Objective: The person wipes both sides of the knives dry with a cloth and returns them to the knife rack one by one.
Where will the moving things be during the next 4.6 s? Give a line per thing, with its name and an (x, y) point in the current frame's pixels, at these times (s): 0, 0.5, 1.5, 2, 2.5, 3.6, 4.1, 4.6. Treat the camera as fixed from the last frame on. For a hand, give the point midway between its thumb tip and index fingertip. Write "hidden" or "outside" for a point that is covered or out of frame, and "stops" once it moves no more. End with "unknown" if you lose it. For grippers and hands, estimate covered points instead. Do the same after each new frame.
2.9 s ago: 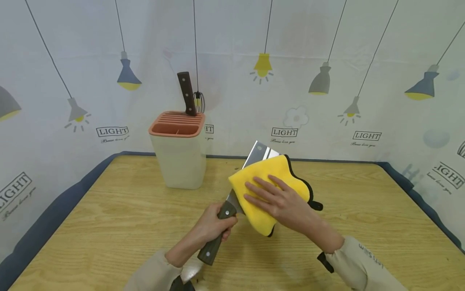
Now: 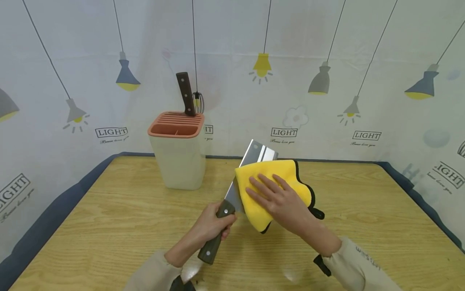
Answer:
yellow cloth with black trim: (272, 191) (264, 197) (272, 186) (283, 177) (293, 170) (287, 177) (273, 189) (263, 196)
right hand: (258, 191) (248, 201) (260, 187) (269, 176) (279, 170) (272, 177) (258, 188) (249, 198)

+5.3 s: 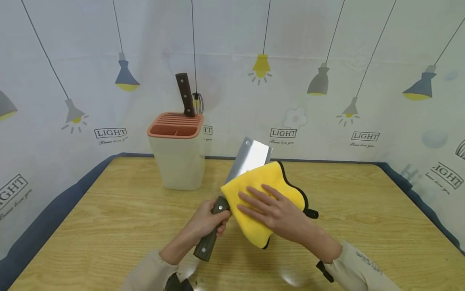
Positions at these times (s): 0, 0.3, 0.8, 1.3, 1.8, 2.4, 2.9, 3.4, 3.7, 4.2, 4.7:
steel cleaver with dark handle: (235, 188) (233, 188) (233, 191) (238, 193) (241, 196) (242, 196) (240, 193) (235, 189) (231, 186) (229, 184) (234, 184)
yellow cloth with black trim: (264, 200) (268, 196) (272, 187) (279, 180) (289, 173) (296, 170) (288, 179) (278, 192) (273, 198) (269, 203) (266, 202)
left hand: (231, 209) (231, 210) (232, 211) (233, 214) (234, 218) (235, 219) (236, 214) (234, 209) (232, 206) (231, 206) (234, 209)
right hand: (248, 204) (254, 199) (261, 188) (267, 179) (274, 174) (281, 171) (273, 180) (265, 190) (260, 197) (254, 202) (252, 202)

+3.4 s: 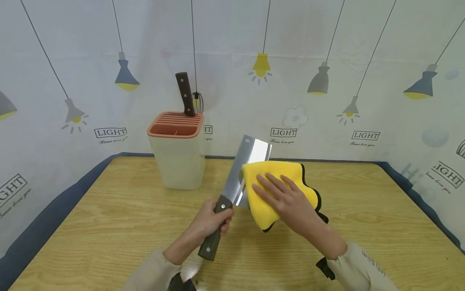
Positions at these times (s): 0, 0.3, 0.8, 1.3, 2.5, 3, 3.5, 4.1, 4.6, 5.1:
steel cleaver with dark handle: (235, 188) (231, 186) (229, 183) (234, 183) (246, 197) (245, 196) (244, 189) (243, 182) (243, 176) (241, 173)
yellow cloth with black trim: (278, 192) (273, 198) (269, 202) (266, 201) (280, 168) (281, 172) (269, 184) (261, 188) (260, 189) (259, 192)
left hand: (234, 209) (232, 206) (231, 205) (234, 209) (241, 218) (243, 214) (237, 199) (236, 191) (234, 185) (231, 183)
right hand: (265, 190) (260, 196) (254, 202) (252, 201) (267, 169) (266, 171) (253, 183) (246, 187) (245, 188) (242, 192)

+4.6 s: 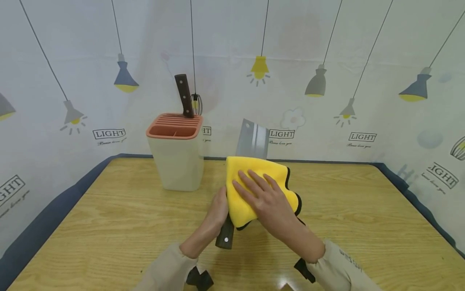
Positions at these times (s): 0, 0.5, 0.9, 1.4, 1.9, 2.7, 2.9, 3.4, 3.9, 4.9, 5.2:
steel cleaver with dark handle: (241, 176) (240, 173) (237, 169) (237, 167) (240, 170) (237, 167) (234, 168) (231, 168) (227, 168) (233, 170) (234, 169)
yellow cloth with black trim: (259, 189) (257, 193) (258, 203) (258, 208) (259, 198) (258, 202) (258, 207) (257, 221) (259, 227) (257, 210) (257, 206)
left hand: (232, 185) (230, 184) (228, 181) (229, 182) (233, 184) (229, 181) (227, 181) (227, 180) (225, 178) (227, 185) (227, 181)
right hand: (244, 189) (241, 193) (241, 203) (243, 206) (246, 194) (241, 203) (242, 209) (238, 221) (239, 232) (243, 210) (242, 205)

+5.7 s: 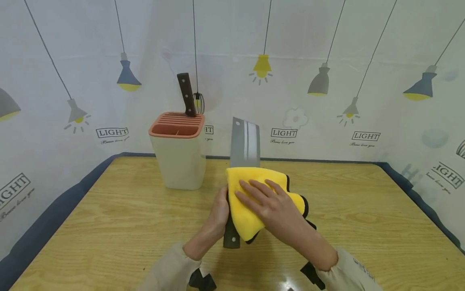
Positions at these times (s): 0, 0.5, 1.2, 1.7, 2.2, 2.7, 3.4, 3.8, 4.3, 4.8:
steel cleaver with dark handle: (240, 173) (238, 171) (232, 168) (229, 167) (227, 167) (231, 167) (237, 170) (240, 173) (236, 171) (231, 169)
yellow cloth with black trim: (262, 200) (261, 203) (259, 225) (260, 234) (259, 234) (259, 220) (261, 205) (263, 202) (260, 208) (259, 226)
left hand: (234, 185) (232, 183) (229, 180) (226, 177) (225, 176) (227, 180) (234, 183) (236, 186) (230, 185) (228, 182)
right hand: (246, 198) (246, 202) (243, 224) (245, 237) (244, 233) (246, 219) (246, 203) (247, 200) (244, 210) (242, 226)

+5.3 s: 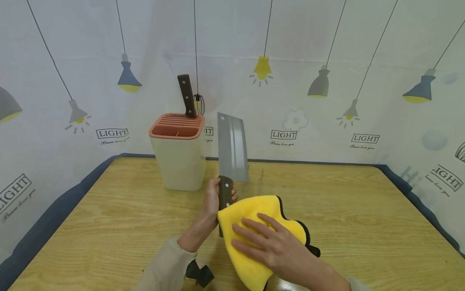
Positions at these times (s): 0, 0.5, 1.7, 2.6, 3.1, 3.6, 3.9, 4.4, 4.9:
steel cleaver with dark handle: (230, 169) (229, 169) (235, 173) (238, 175) (237, 177) (243, 176) (242, 177) (243, 182) (240, 184)
yellow cloth with black trim: (260, 238) (259, 236) (259, 217) (265, 202) (272, 200) (277, 198) (280, 197) (280, 195) (274, 203)
left hand: (227, 180) (226, 180) (229, 188) (234, 184) (232, 190) (243, 187) (242, 190) (247, 198) (248, 203)
right hand: (242, 241) (242, 241) (245, 216) (251, 200) (256, 197) (261, 195) (265, 192) (264, 192) (258, 200)

